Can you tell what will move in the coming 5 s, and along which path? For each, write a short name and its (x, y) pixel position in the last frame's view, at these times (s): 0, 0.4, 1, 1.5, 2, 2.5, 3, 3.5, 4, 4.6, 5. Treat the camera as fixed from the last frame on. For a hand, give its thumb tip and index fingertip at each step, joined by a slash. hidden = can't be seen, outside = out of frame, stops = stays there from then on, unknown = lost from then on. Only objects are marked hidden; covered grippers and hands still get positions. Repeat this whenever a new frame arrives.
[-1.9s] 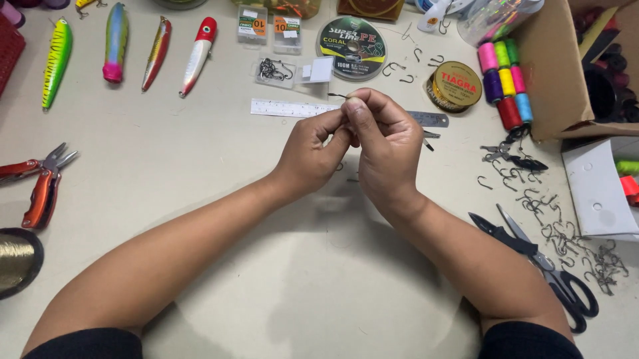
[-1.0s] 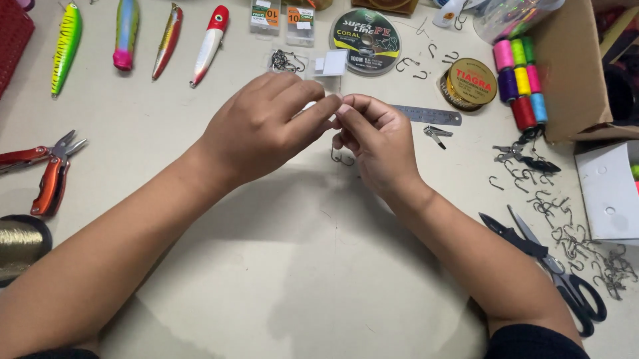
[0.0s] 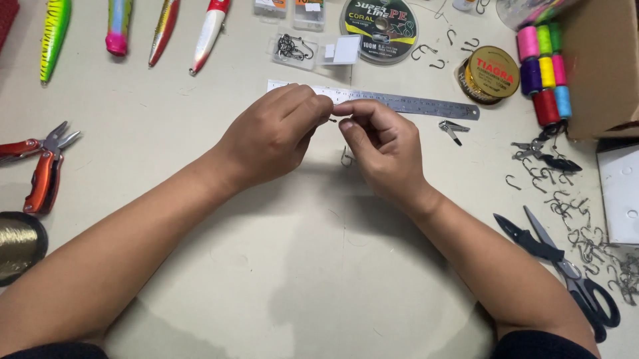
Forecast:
orange-handled pliers: (45, 160) (45, 160) (45, 160) (45, 160) (45, 160) (45, 160) (45, 160) (48, 158) (52, 156) (308, 146) (310, 159)
fishing line rig with hooks: (332, 120) (332, 120) (334, 150) (325, 166) (326, 167) (327, 167) (328, 166) (323, 167) (330, 160) (349, 141) (350, 138)
left hand: (319, 111)/(327, 115) (316, 113)/(324, 120) (322, 149)/(326, 143) (316, 169)/(305, 173) (310, 168)/(304, 173) (310, 167)/(303, 174) (312, 168)/(305, 173) (140, 153)/(90, 120) (35, 195)/(1, 183) (299, 163)/(303, 123) (301, 165)/(311, 138)
right hand: (345, 121)/(335, 109) (353, 124)/(338, 116) (347, 153)/(343, 148) (337, 166)/(335, 164) (336, 169)/(342, 178) (335, 170)/(345, 183) (332, 169)/(331, 166) (339, 171)/(338, 168) (347, 164)/(344, 165) (367, 145)/(365, 152) (366, 144)/(364, 149)

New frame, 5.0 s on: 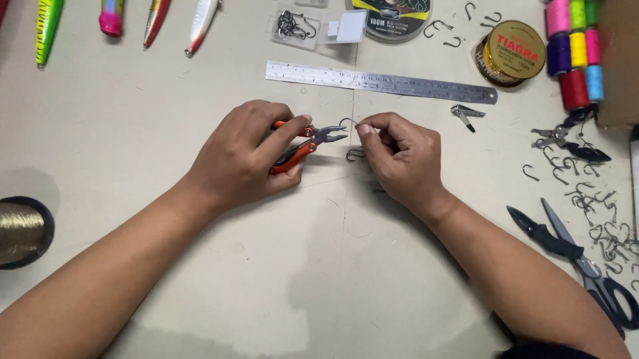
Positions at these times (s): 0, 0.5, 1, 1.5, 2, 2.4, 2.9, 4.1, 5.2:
orange-handled pliers: (305, 143) (304, 141) (305, 142) (306, 142) (306, 147) (305, 146) (302, 145) hidden (78, 112)
fishing line rig with hooks: (347, 121) (343, 124) (343, 127) (342, 127) (334, 128) (334, 126) (333, 127) (337, 129) (351, 99)
left hand: (296, 149)/(305, 120) (298, 147)/(302, 121) (295, 147)/(305, 129) (289, 147)/(303, 129) (301, 153)/(309, 130) (299, 153)/(307, 129) (296, 155)/(304, 129) (115, 119)/(126, 83) (339, 99)/(344, 90)
right hand: (364, 127)/(363, 133) (360, 131)/(359, 135) (360, 133)/(359, 137) (359, 133)/(357, 137) (356, 138)/(353, 135) (359, 132)/(350, 131) (357, 133)/(347, 134) (357, 140)/(352, 137) (364, 116)/(354, 111)

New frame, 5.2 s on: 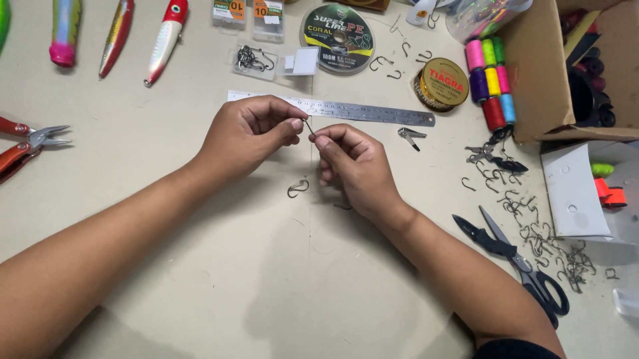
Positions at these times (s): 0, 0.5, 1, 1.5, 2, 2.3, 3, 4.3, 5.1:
metal nail clipper: (410, 136) (413, 135) (405, 147) (366, 136) (340, 108) (320, 114) (296, 114) (287, 119) (286, 124)
fishing line rig with hooks: (309, 126) (300, 123) (295, 123) (289, 128) (287, 125) (282, 124) (283, 127) stops
left hand: (297, 126)/(302, 118) (290, 124)/(295, 112) (289, 123)/(293, 112) (286, 121)/(291, 112) (283, 122)/(287, 111) (283, 123)/(290, 107) (276, 120)/(284, 103) (273, 115)/(280, 103) (271, 118)/(281, 106)
right hand: (321, 141)/(312, 136) (420, 144)/(418, 125) (414, 158)/(409, 150) (384, 135)/(376, 135) (358, 92)/(342, 104) (337, 100)/(331, 105) (305, 117)/(305, 107) (294, 137)/(304, 109) (295, 133)/(305, 117)

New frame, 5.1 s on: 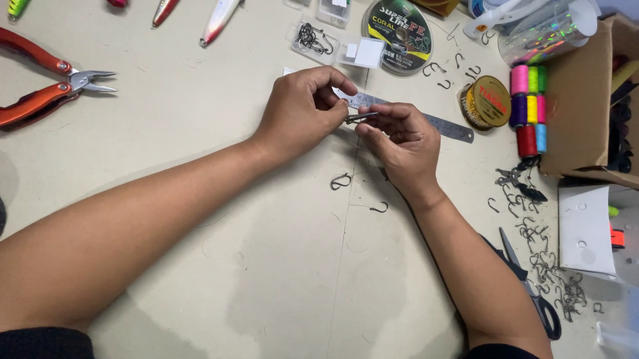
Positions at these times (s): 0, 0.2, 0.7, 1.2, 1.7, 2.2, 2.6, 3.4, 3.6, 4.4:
metal nail clipper: (360, 118) (360, 119) (389, 105) (456, 154) (461, 168) stops
fishing line rig with hooks: (345, 121) (346, 121) (345, 117) (349, 104) (320, 113) (350, 180) (369, 181) (385, 148) (383, 156) (395, 147)
left hand: (338, 108)/(352, 97) (341, 106)/(352, 97) (340, 105)/(352, 94) (342, 102)/(351, 95) (310, 104)/(321, 92) (318, 149)/(316, 138) (310, 118)/(311, 120) (312, 114)/(315, 94) (311, 115)/(312, 111) (307, 99)/(304, 97)
right hand: (359, 127)/(372, 113) (359, 128)/(373, 117) (387, 111)/(407, 89) (447, 154)/(460, 128) (390, 176)/(389, 158) (403, 164)/(400, 162) (476, 155)/(466, 164) (493, 160)/(483, 173) (477, 164)/(470, 174) (503, 159)/(491, 168)

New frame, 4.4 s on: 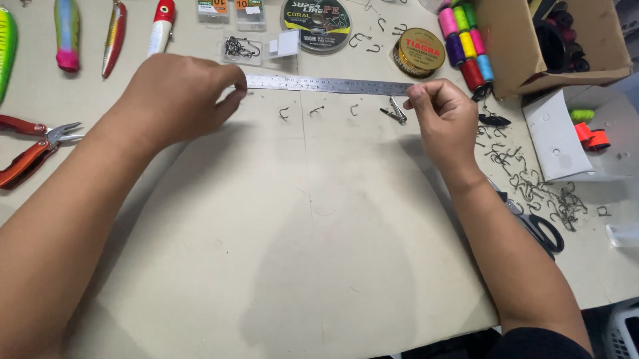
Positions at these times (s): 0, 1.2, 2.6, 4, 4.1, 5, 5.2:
fishing line rig with hooks: (319, 108) (350, 160) (301, 160) (302, 123) (301, 121) stops
left hand: (232, 91)/(231, 91) (277, 143)/(279, 141) (271, 131)/(275, 128) (251, 103)/(253, 99) (241, 93)/(243, 87) (235, 100)/(235, 93) (226, 96)/(229, 89)
right hand: (413, 86)/(410, 99) (434, 131)/(432, 134) (297, 134)/(296, 128) (323, 94)/(320, 90) (317, 87)/(316, 85) (323, 95)/(322, 95) (317, 83)/(316, 85)

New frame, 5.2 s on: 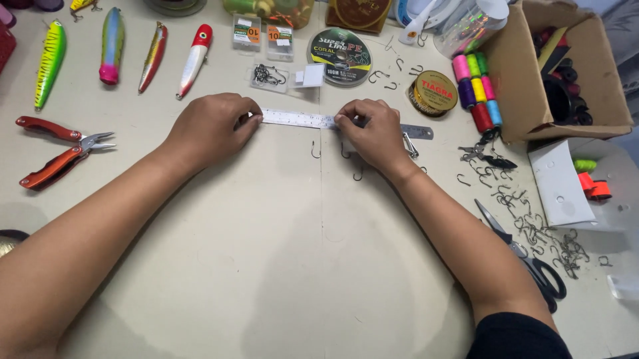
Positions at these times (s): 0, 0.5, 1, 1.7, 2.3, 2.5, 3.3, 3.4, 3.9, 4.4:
fishing line rig with hooks: (318, 147) (317, 142) (316, 141) (317, 142) (318, 142) (317, 142) (322, 147) (322, 147) (306, 149) (287, 174)
left hand: (253, 120)/(256, 114) (243, 105)/(247, 100) (240, 106)/(244, 107) (241, 106)/(245, 106) (240, 104)/(244, 104) (248, 94)/(252, 95) (325, 133)/(327, 136) (324, 135)/(329, 140) (309, 137)/(306, 139) (266, 156)/(266, 156)
right hand: (339, 116)/(338, 117) (336, 116)/(334, 117) (337, 116)/(337, 121) (337, 116)/(339, 120) (339, 115)/(339, 121) (340, 121)/(340, 122) (331, 156)/(296, 115) (328, 157)/(294, 118) (318, 144)/(300, 147) (301, 156)/(296, 163)

